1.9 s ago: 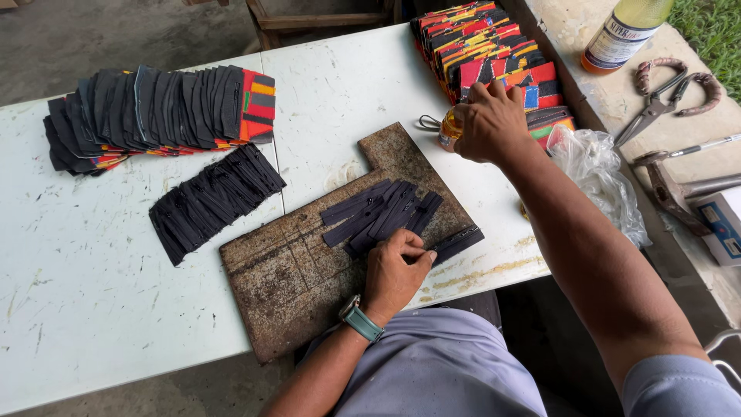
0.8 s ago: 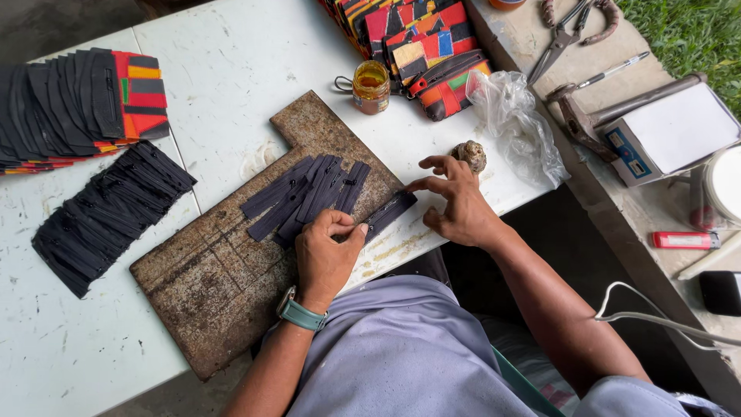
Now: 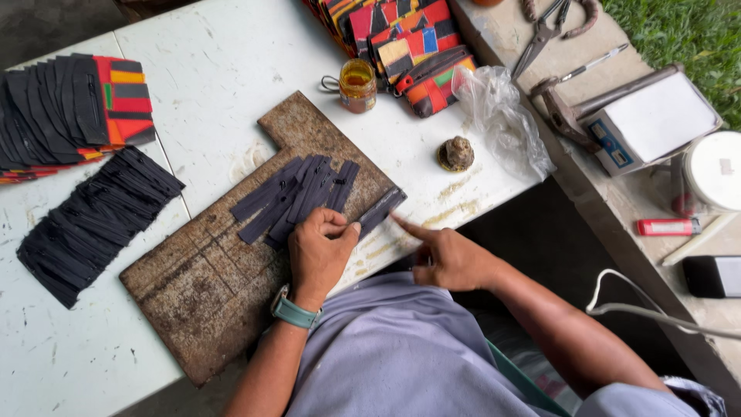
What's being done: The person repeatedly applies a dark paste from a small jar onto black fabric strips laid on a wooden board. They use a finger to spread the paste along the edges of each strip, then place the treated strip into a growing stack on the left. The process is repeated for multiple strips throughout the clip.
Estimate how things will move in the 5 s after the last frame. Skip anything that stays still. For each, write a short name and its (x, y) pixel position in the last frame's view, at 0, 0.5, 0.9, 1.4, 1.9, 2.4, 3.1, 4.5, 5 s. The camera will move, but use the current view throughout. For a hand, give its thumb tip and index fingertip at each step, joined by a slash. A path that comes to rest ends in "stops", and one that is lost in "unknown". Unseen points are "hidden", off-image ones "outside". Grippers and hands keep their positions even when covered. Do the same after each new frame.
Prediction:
black zipper strip: (379, 211) (381, 212) (382, 212) (384, 209) (380, 215) (381, 213) (379, 214) (65, 252) (67, 261)
left hand: (358, 226)/(344, 226) (360, 226)/(346, 228) (362, 227)/(346, 226) (359, 224)/(345, 220) (356, 227)/(340, 218) (358, 229)/(343, 221) (356, 225)/(343, 215) (49, 234)/(8, 232) (47, 242)/(15, 239)
right hand: (420, 274)/(394, 212) (387, 95)/(354, 75) (397, 88)/(360, 83) (438, 244)/(407, 166) (425, 273)/(405, 201) (407, 293)/(377, 224) (385, 288)/(357, 240) (416, 212)/(427, 168) (412, 211)/(424, 168)

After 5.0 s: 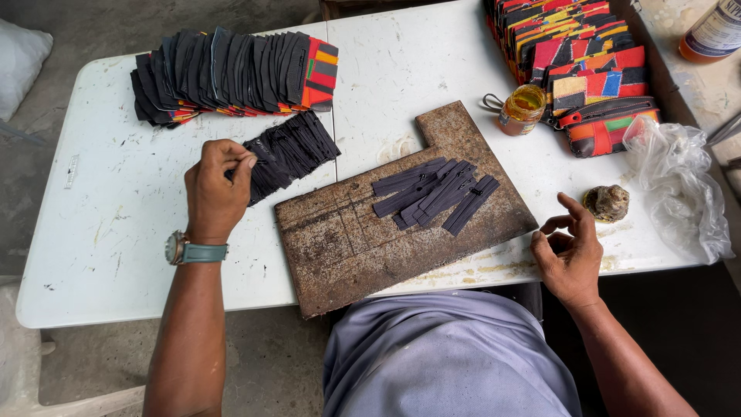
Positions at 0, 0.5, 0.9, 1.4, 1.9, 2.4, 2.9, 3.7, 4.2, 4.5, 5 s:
black zipper strip: (257, 176) (272, 165) (275, 161) (268, 160) hidden hidden hidden hidden hidden hidden hidden
black zipper strip: (470, 205) (470, 205) (470, 205) (470, 205) (470, 205) (474, 199) (514, 220) (509, 223) (507, 221) (505, 220) (493, 231)
left hand: (251, 158)/(237, 148) (262, 140)/(249, 135) (257, 137)/(245, 131) (254, 133)/(251, 125) (397, 175)/(393, 172) (472, 211)/(464, 207) (509, 223)/(507, 221) (503, 225)/(497, 221) (501, 226)/(494, 222) (495, 222)/(484, 208) (477, 240)/(476, 230)
right hand: (536, 236)/(564, 198) (537, 235)/(563, 199) (537, 235)/(562, 198) (539, 235)/(559, 202) (544, 144)/(555, 99) (506, 134)/(519, 102) (555, 133)/(550, 103) (553, 237)/(538, 209) (548, 276)/(542, 212) (526, 264)/(518, 221) (516, 126)/(519, 96)

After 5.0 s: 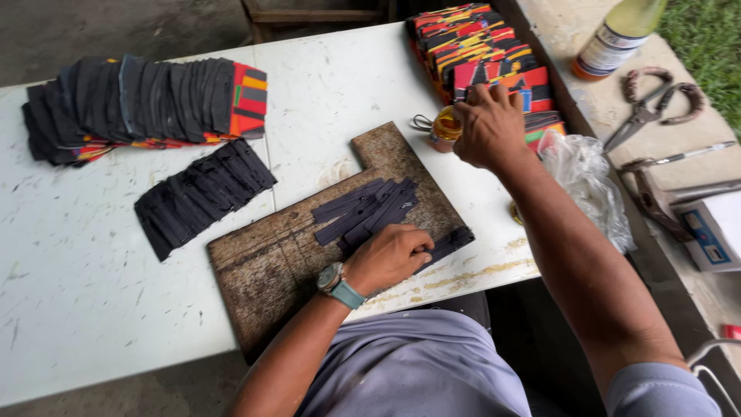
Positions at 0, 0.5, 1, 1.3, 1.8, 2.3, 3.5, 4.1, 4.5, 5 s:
black zipper strip: (446, 246) (460, 249) (447, 252) (457, 247) (467, 251) (467, 248) (460, 246) (472, 250) (497, 239) (470, 240)
left hand: (430, 257)/(428, 248) (445, 260)/(442, 245) (436, 256)/(434, 241) (442, 251)/(451, 232) (450, 258)/(462, 239) (446, 259)/(459, 240) (465, 231)/(475, 226) (469, 241)/(467, 236) (488, 238)/(484, 224) (441, 248)/(425, 233)
right hand: (459, 144)/(459, 116) (452, 147)/(464, 115) (490, 181)/(494, 132) (508, 315)/(520, 235) (500, 313)/(518, 238) (486, 311)/(497, 239) (452, 318)/(439, 262) (488, 296)/(524, 245) (475, 272)/(529, 205) (499, 235)/(529, 188)

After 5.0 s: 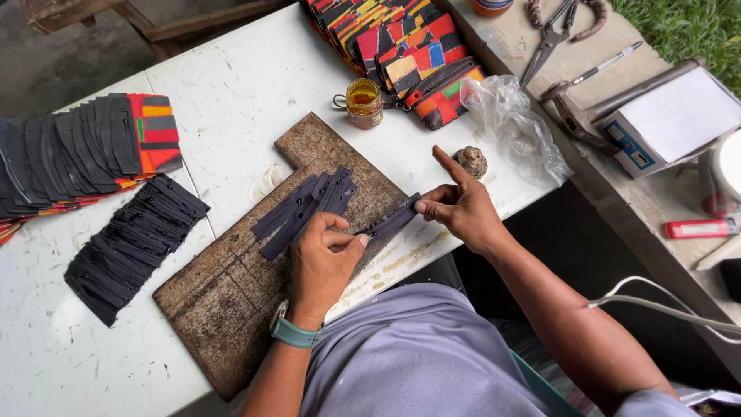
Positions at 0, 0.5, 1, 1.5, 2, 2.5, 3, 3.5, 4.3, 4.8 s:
right hand: (420, 206)/(437, 150) (408, 137)/(410, 106) (362, 115)/(360, 100) (442, 207)/(418, 169) (441, 228)/(415, 192) (420, 239)/(414, 195) (402, 113)/(371, 91) (387, 91)/(358, 93) (444, 209)/(416, 192) (439, 256)/(412, 201)

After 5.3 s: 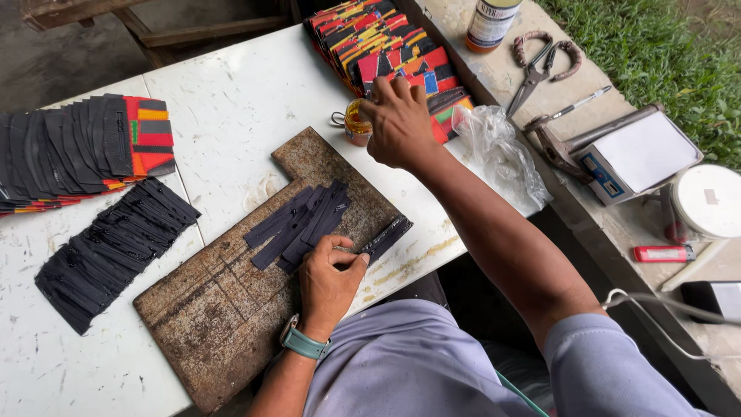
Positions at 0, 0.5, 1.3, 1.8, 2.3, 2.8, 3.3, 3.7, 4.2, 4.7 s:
black zipper strip: (387, 239) (385, 235) (384, 239) (385, 239) (385, 238) (384, 236) (383, 241) (345, 221) (156, 236) (89, 282)
left hand: (365, 253)/(350, 243) (364, 250)/(349, 243) (362, 252)/(347, 240) (364, 255)/(350, 242) (363, 254)/(349, 242) (362, 253)/(349, 241) (363, 255)/(352, 245) (344, 230)/(339, 229) (135, 233)/(99, 225) (63, 276)/(27, 271)
right hand: (371, 141)/(366, 119) (361, 138)/(358, 111) (417, 298)/(414, 222) (404, 324)/(386, 252) (397, 313)/(380, 254) (384, 317)/(362, 271) (419, 275)/(405, 233) (437, 240)/(432, 208) (429, 233)/(441, 191) (423, 231)/(438, 190)

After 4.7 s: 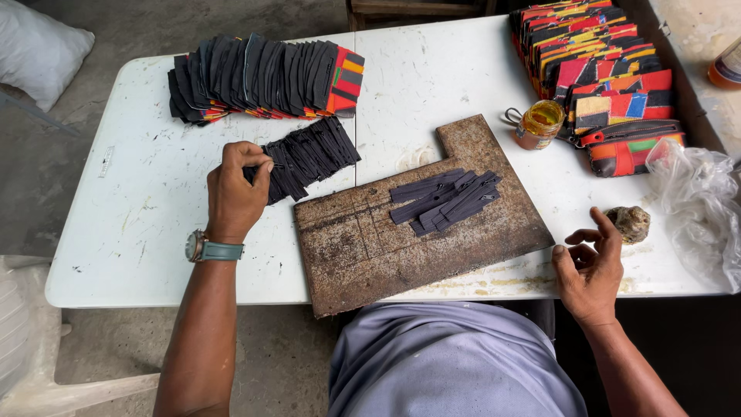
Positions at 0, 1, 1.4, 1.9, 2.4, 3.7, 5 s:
small glass jar of paste: (538, 125) (538, 125) (538, 125) (536, 133) (544, 157) stops
black zipper strip: hidden hidden hidden (484, 209) (471, 217) (508, 237) (540, 235)
left hand: (269, 163)/(253, 149) (260, 142)/(261, 135) (361, 166)/(356, 157) (475, 232)/(470, 198) (449, 217)/(443, 205) (511, 249)/(505, 237) (520, 242)/(519, 237)
right hand: (558, 248)/(596, 213) (552, 246)/(582, 214) (588, 191)/(600, 156) (517, 152)/(568, 82) (587, 175)/(559, 152) (547, 251)/(567, 190) (577, 269)/(562, 223)

